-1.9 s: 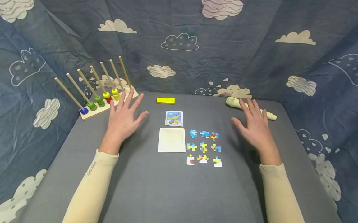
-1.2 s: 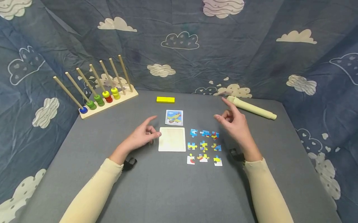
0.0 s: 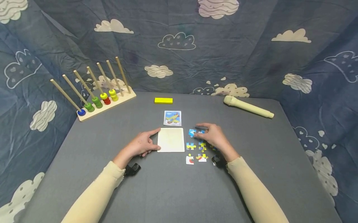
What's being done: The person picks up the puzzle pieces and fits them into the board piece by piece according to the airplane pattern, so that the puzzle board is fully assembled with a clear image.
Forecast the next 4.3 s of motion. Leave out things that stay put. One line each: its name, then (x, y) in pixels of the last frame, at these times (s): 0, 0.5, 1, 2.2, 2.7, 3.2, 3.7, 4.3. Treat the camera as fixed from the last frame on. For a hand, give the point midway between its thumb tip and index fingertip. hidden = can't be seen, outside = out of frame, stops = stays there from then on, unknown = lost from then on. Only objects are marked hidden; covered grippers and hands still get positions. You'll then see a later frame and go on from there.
blue corner puzzle piece with cloud: (192, 133) (192, 133) (192, 133) (179, 134) (162, 135) stops
right hand: (200, 130) (198, 132) (199, 133) (188, 131) (171, 131) stops

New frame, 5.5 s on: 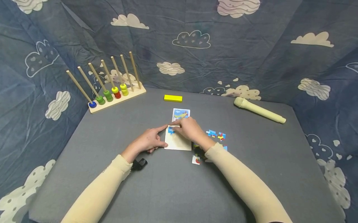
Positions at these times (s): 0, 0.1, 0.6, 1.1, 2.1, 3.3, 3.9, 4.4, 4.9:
blue sky edge puzzle piece: (211, 133) (211, 133) (211, 133) (211, 133) (212, 133) (211, 134) (189, 128) (178, 130) (178, 130)
right hand: (177, 126) (180, 124) (208, 125) (218, 132) (219, 135) (218, 133) (195, 126) (185, 127) (185, 127)

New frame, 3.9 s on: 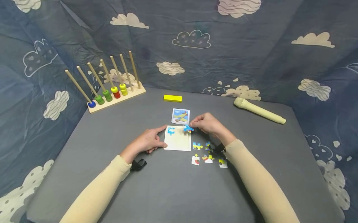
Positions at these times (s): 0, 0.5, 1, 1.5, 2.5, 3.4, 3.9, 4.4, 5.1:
blue sky edge puzzle piece: (189, 129) (178, 131) stops
right hand: (195, 126) (185, 128) (184, 127) (184, 130) (181, 132) (181, 129) (221, 125) (227, 136) (228, 136)

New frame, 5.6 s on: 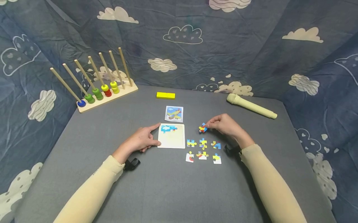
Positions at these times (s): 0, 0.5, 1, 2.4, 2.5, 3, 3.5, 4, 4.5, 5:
blue corner puzzle piece with red airplane tail: (203, 128) (180, 130) stops
blue and yellow edge puzzle piece: (192, 143) (192, 143) (192, 143) (192, 143) (192, 143) (192, 143) (192, 143) (192, 143) (191, 143) (184, 136)
right hand: (211, 126) (188, 127) (184, 124) (181, 129) (182, 129) (181, 129) (183, 129) (196, 138) (197, 143) (192, 136)

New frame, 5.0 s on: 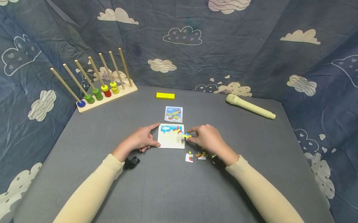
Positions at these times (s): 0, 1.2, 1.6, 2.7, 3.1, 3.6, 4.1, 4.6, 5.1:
blue and yellow edge puzzle piece: (184, 136) (165, 134) stops
right hand: (191, 136) (171, 134) (171, 134) (171, 135) (171, 134) (175, 127) (210, 125) (211, 142) (210, 144)

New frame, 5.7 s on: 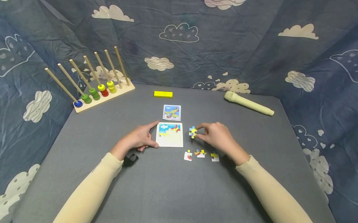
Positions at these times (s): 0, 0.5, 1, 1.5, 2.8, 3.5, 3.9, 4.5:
yellow and blue airplane body puzzle piece: (193, 132) (171, 133) stops
right hand: (200, 133) (179, 132) (177, 133) (175, 133) (173, 134) (174, 131) (199, 122) (222, 137)

